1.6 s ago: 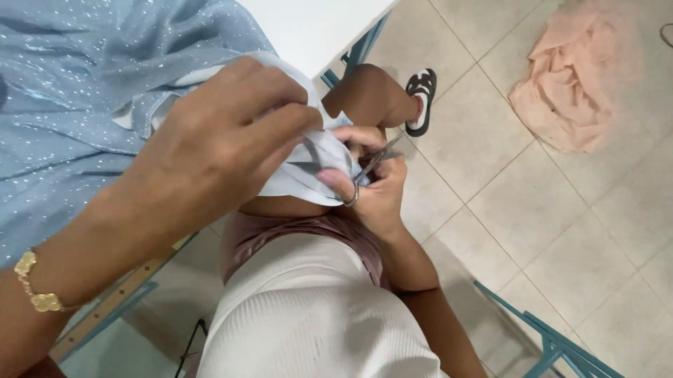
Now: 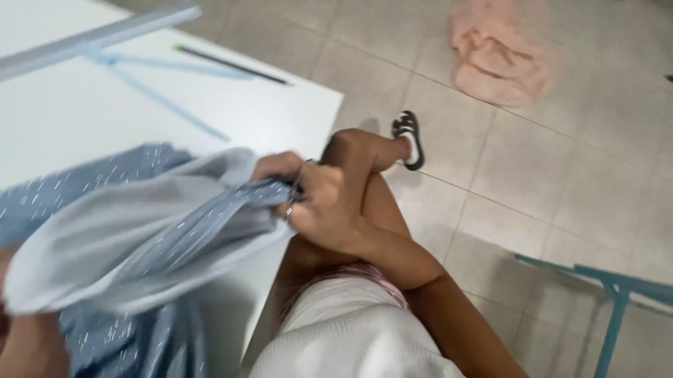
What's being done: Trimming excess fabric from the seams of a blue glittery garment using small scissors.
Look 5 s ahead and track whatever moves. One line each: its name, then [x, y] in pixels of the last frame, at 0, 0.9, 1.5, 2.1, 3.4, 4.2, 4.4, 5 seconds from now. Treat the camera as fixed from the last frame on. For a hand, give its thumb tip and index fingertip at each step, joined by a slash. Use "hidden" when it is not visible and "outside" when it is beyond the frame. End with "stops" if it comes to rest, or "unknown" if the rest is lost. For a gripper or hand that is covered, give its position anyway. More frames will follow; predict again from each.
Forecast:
blue glittery garment with pale lining: [131, 242] [139, 233] [162, 219] [173, 216] [148, 227] [169, 211] stops
small metal scissors: [296, 191] [363, 188] [384, 182] [394, 196] [333, 172] [311, 216] [316, 208] [309, 209]
left hand: [71, 237]/[73, 224] [298, 215]/[298, 193] [305, 193]/[307, 192] [323, 241]/[321, 221] [260, 216]/[264, 233] [263, 222]/[272, 225] stops
right hand: [277, 193]/[258, 179] [322, 199]/[332, 179] [342, 195]/[348, 178] [346, 202]/[354, 203] [287, 188]/[303, 173] [269, 226]/[280, 210] [282, 213]/[284, 207] [274, 213]/[274, 214]

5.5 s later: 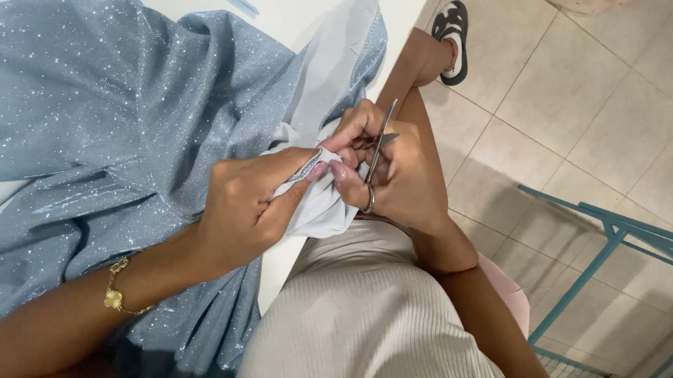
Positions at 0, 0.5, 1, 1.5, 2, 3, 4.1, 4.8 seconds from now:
blue glittery garment with pale lining: [173, 142] [189, 151] [195, 152] [207, 149] [209, 151] stops
small metal scissors: [377, 152] [393, 212] [392, 243] [454, 230] [355, 251] [361, 244] [354, 248] [349, 242]
left hand: [314, 168]/[322, 173] [315, 205]/[315, 218] [318, 227]/[301, 235] [312, 216]/[324, 227] [340, 251]/[324, 223] [333, 229]/[323, 221] [339, 246]/[326, 224] [351, 264]/[327, 225]
right hand: [329, 163]/[327, 149] [355, 192]/[354, 197] [368, 182]/[347, 209] [461, 279]/[381, 253] [364, 314]/[331, 288] [379, 303]/[337, 279] [370, 307]/[334, 284] [340, 294]/[336, 273]

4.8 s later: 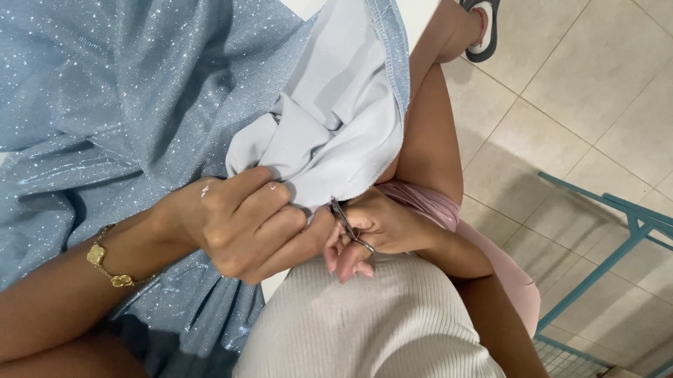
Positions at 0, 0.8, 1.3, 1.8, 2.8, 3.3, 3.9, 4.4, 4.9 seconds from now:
left hand: [343, 253]/[320, 208] [346, 253]/[316, 206] [333, 225]/[314, 209] [344, 248]/[316, 206] [339, 238]/[320, 208] stops
right hand: [335, 279]/[333, 258] [364, 286]/[336, 270] [361, 283]/[341, 267] [360, 287]/[338, 271] [365, 284]/[341, 273] [351, 282]/[336, 272] [363, 293]/[340, 281] [364, 292]/[341, 278] [346, 286]/[339, 277]

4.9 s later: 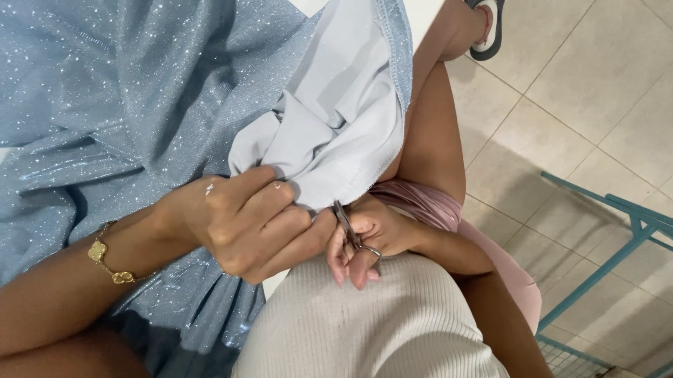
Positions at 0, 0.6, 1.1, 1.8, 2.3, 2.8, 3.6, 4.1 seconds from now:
blue glittery garment with pale lining: [184, 126] [188, 123] [184, 125] [186, 124] [186, 125] [195, 125] [192, 130] [199, 128]
small metal scissors: [349, 231] [412, 222] [428, 213] [425, 212] [404, 223] [404, 213] [407, 228] [373, 246]
left hand: [340, 236]/[319, 208] [318, 211]/[318, 209] [315, 213]/[314, 212] [311, 213]/[314, 212] [313, 218]/[317, 214] [319, 203]/[313, 221] [308, 219]/[314, 234] [319, 220]/[298, 235]
right hand: [346, 284]/[339, 275] [348, 194]/[354, 177] [385, 176]/[374, 173] [409, 174]/[371, 169] [356, 183]/[346, 186] [363, 191]/[354, 202] [369, 199]/[371, 191] [409, 315]/[359, 290]

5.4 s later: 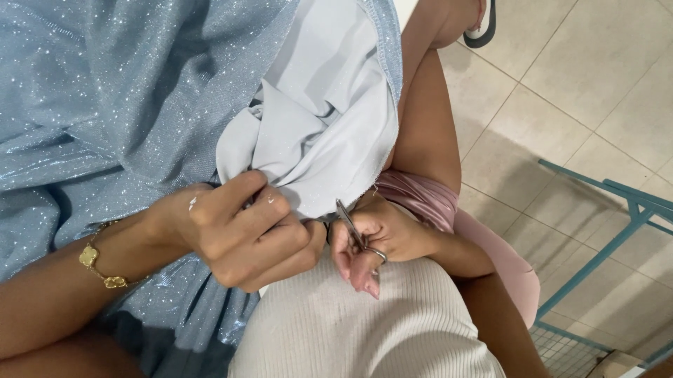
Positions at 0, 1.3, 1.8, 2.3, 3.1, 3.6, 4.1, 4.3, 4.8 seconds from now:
blue glittery garment with pale lining: [179, 124] [181, 128] [180, 128] [165, 148] [199, 264] [225, 227] [227, 218] [225, 214] [231, 215]
small metal scissors: [354, 231] [373, 225] [422, 217] [455, 180] [466, 161] [506, 167] [505, 168] [500, 165] [572, 207]
left hand: [307, 218]/[298, 222] [312, 219]/[294, 227] [312, 216]/[326, 223] [346, 209]/[346, 207] [408, 232]/[392, 231] [451, 242]/[411, 226] [421, 225]/[420, 216] [419, 225]/[419, 216] [426, 216]/[425, 211]
right hand: [345, 289]/[349, 271] [385, 268]/[370, 269] [382, 164]/[375, 180] [379, 195]/[384, 168] [411, 201]/[414, 191] [438, 193]/[435, 187] [435, 185]/[437, 180] [430, 181]/[434, 179] [478, 224]/[489, 187]

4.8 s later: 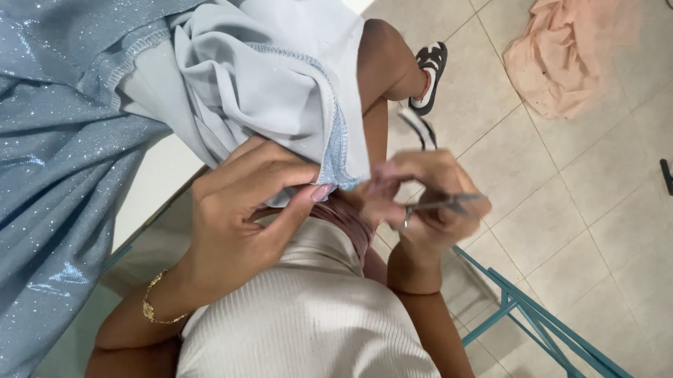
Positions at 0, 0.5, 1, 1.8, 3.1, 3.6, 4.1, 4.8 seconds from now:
blue glittery garment with pale lining: [121, 92] [128, 94] [61, 108] [87, 22] [120, 2] [131, 21] [127, 26] [184, 143]
small metal scissors: [442, 205] [423, 241] [366, 190] [386, 162] [342, 201] [314, 204] [345, 187] [350, 210]
left hand: [326, 185]/[326, 178] [334, 182]/[324, 186] [321, 229]/[333, 129] [294, 164]/[303, 163] [242, 154]/[245, 165] [242, 143]/[241, 165] [255, 152]/[238, 168] [283, 174]/[264, 210]
right hand: [369, 206]/[385, 173] [347, 234]/[444, 243] [307, 187]/[317, 175] [333, 138]/[339, 138] [266, 206]/[297, 163] [284, 145]/[270, 148] [289, 173]/[295, 152] [296, 176]/[294, 169]

